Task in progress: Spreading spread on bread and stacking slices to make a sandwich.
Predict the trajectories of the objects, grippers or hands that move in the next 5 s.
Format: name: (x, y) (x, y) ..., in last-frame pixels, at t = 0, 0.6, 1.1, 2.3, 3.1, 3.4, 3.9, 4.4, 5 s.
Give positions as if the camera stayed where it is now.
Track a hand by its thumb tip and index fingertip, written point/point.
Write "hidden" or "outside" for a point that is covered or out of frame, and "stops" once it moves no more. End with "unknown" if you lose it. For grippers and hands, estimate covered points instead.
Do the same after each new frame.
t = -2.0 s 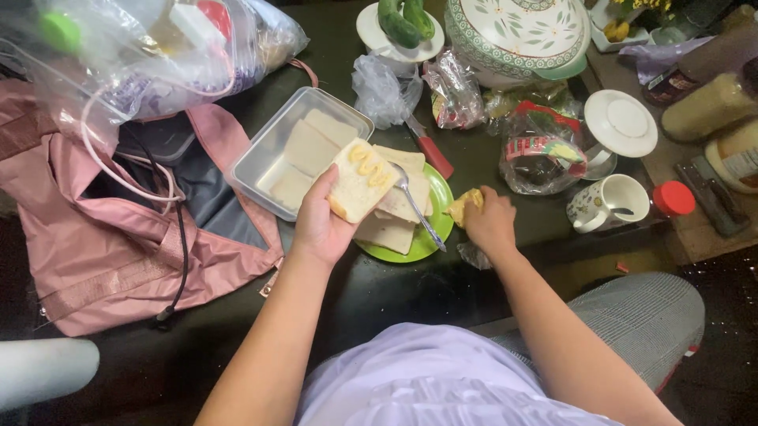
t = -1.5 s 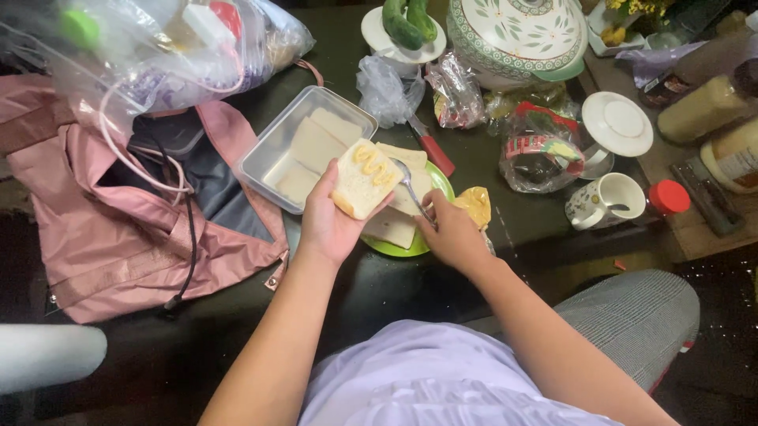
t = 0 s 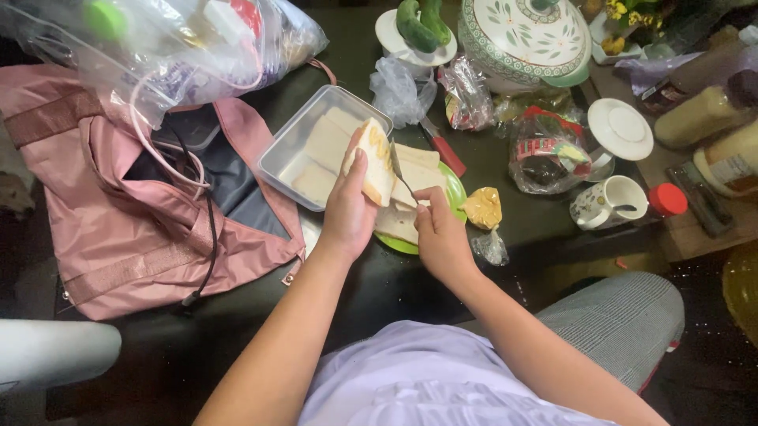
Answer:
white bread slice with yellow spread: (374, 162) (378, 164) (388, 176) (378, 178) (381, 173) (377, 170) (373, 167) (369, 164) (370, 158)
metal spoon: (405, 183) (402, 187) (403, 187) (423, 172) (421, 176) (430, 168) (429, 173) stops
left hand: (357, 152)/(366, 127) (365, 155)/(374, 129) (370, 158)/(381, 140) (335, 146)/(383, 145) (336, 142)/(382, 140) (330, 140)/(378, 136) (327, 138)/(376, 135) (319, 139)/(368, 131) (321, 140)/(368, 129)
right hand: (420, 208)/(417, 199) (414, 209)/(411, 199) (414, 206)/(410, 195) (440, 186)/(434, 175) (442, 192)/(432, 180) (457, 185)/(447, 172) (461, 196)/(444, 178) (456, 195)/(445, 181) (454, 198)/(445, 186)

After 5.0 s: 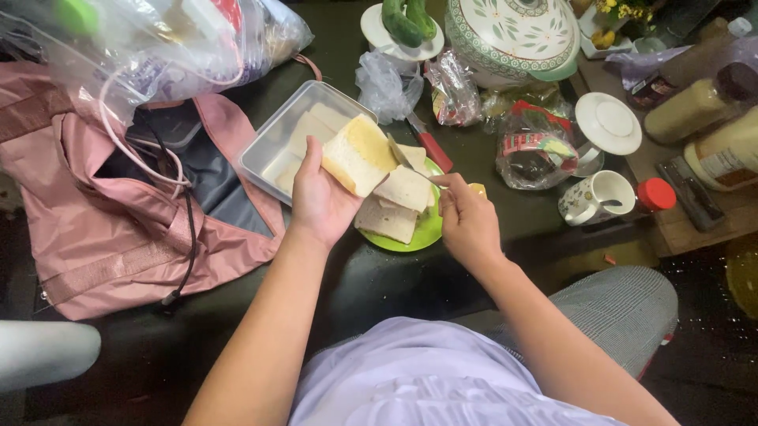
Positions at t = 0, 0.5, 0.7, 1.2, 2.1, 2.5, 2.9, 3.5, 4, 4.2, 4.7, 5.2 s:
white bread slice with yellow spread: (359, 155) (360, 157) (362, 156) (363, 155) (376, 160) (379, 166) (383, 167) (386, 169) (380, 165) stops
metal spoon: (420, 175) (412, 180) (419, 181) (432, 172) (427, 169) (422, 173) (418, 172) (426, 168) (424, 172) (406, 186) (406, 187) (423, 176)
left hand: (307, 136)/(356, 126) (310, 139)/(355, 126) (311, 138)/(355, 124) (311, 148)/(355, 129) (330, 148)/(371, 134) (341, 148)/(380, 138) (347, 150)/(384, 140) (344, 147)/(390, 141) (336, 143)/(382, 138) (335, 141)/(382, 136) (334, 141)/(378, 135) (341, 140)/(383, 136)
right hand: (444, 195)/(435, 182) (434, 198)/(424, 187) (440, 199)/(431, 188) (444, 192)/(439, 183) (442, 187)/(436, 176) (436, 190)/(430, 181) (433, 189)/(426, 177) (440, 184)/(436, 171) (441, 191)/(436, 178) (426, 205)/(416, 190) (430, 204)/(420, 192) (438, 191)/(430, 181)

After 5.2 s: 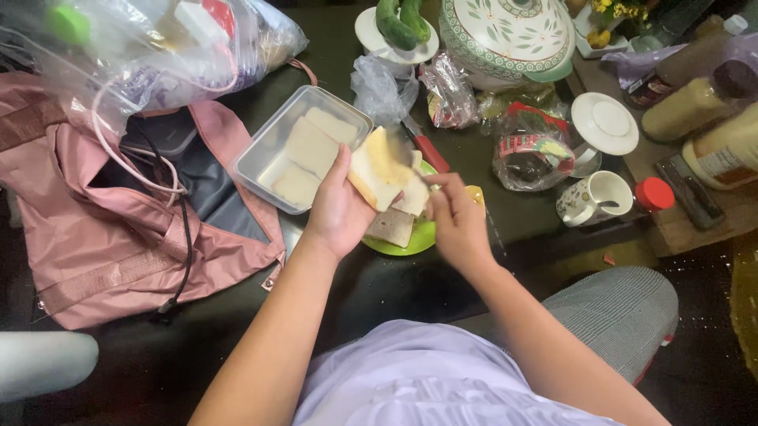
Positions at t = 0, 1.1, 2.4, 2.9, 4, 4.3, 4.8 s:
metal spoon: (420, 179) (430, 159) (429, 170) (427, 171) (424, 182) (432, 171) (435, 173)
left hand: (338, 145)/(380, 139) (340, 148)/(380, 142) (335, 150)/(374, 141) (337, 151)/(378, 141) (333, 145)/(375, 133) (331, 143)/(374, 130) (330, 141)/(370, 127)
right hand: (435, 194)/(427, 184) (445, 177)/(445, 164) (444, 190)/(443, 180) (440, 188)/(442, 178) (440, 194)/(437, 190) (448, 187)/(444, 182) (449, 187)/(445, 183)

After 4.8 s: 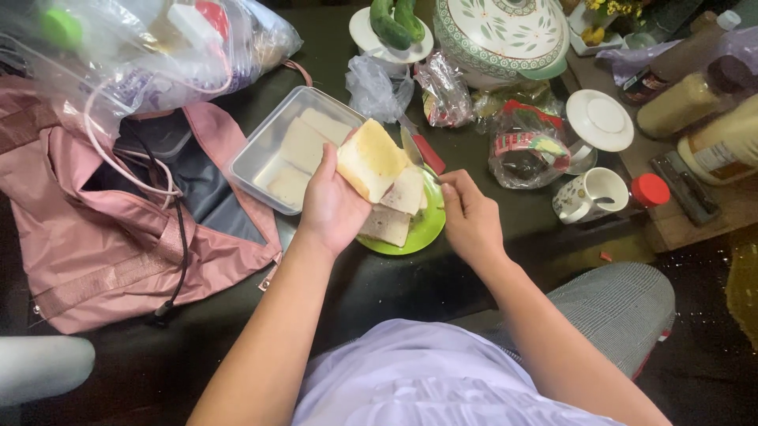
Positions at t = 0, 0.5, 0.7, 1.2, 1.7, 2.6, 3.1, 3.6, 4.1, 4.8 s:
white bread slice with yellow spread: (371, 160) (366, 158) (366, 158) (379, 170) (388, 174) (384, 176) (379, 172) (374, 167) (370, 161) (366, 158)
metal spoon: (431, 172) (424, 176) (403, 189) (405, 175) (414, 167) (418, 180) (420, 181) (419, 184) (423, 174) (408, 195)
left hand: (325, 142)/(365, 127) (320, 143)/(359, 126) (321, 143)/(358, 124) (345, 150)/(379, 134) (351, 155)/(385, 141) (342, 154)/(385, 150) (338, 152)/(381, 148) (329, 148)/(373, 143) (321, 144)/(367, 133) (316, 144)/(363, 131)
right hand: (445, 186)/(441, 182) (441, 192)/(438, 186) (423, 203)/(420, 196) (419, 190)/(415, 183) (430, 186)/(425, 179) (436, 193)/(430, 186) (437, 195)/(432, 188) (437, 195)/(432, 187) (442, 190)/(437, 182) (429, 208)/(422, 201)

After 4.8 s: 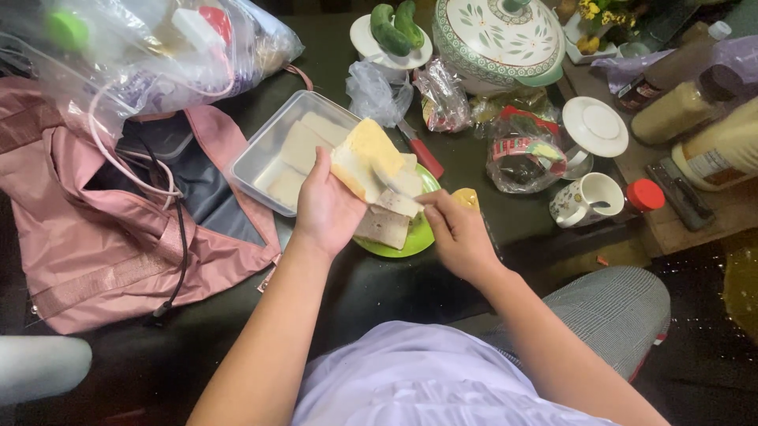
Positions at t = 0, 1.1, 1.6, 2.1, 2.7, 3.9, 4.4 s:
white bread slice with yellow spread: (366, 160) (358, 160) (375, 162) (393, 173) (402, 178) (424, 182) (427, 188)
metal spoon: (407, 196) (468, 187) (447, 225) (445, 227) hidden hidden hidden
left hand: (318, 145)/(363, 133) (307, 147)/(349, 134) (325, 150)/(365, 139) (347, 149)/(389, 146) (357, 152)/(394, 150) (345, 110)/(367, 103) (386, 147)/(400, 122)
right hand: (428, 209)/(421, 202) (477, 206)/(477, 192) (461, 238)/(450, 222) (459, 197)/(450, 193) (461, 160)/(422, 150) (480, 172)/(441, 159) (480, 177)/(444, 168)

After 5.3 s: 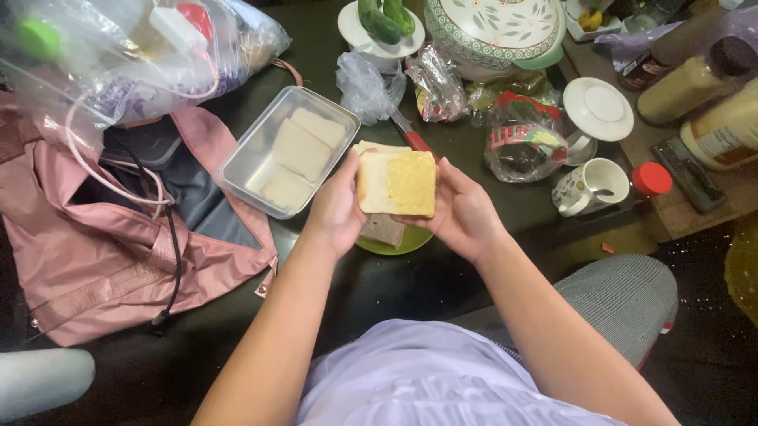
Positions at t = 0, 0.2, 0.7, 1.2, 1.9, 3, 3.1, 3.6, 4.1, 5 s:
white bread slice with yellow spread: (397, 183) (401, 178) (397, 176) (393, 181) (395, 174) (395, 160) (392, 160) (393, 173) (397, 185) (359, 198)
left hand: (350, 150)/(381, 150) (361, 160)/(382, 155) (373, 158)/(389, 151) (394, 166)/(399, 159) (409, 167)/(410, 156) (376, 153)/(392, 133) (391, 160)/(395, 143) (384, 158)/(385, 145) (379, 169)/(380, 161) (220, 182)/(171, 193)
right hand: (445, 158)/(408, 158) (448, 162)/(416, 160) (416, 178)/(409, 149) (415, 183)/(404, 152) (412, 184)/(405, 153) (404, 182)/(402, 169) (405, 185)/(405, 170) (408, 178)/(403, 170) (404, 179)/(401, 173) (361, 198)/(364, 188)

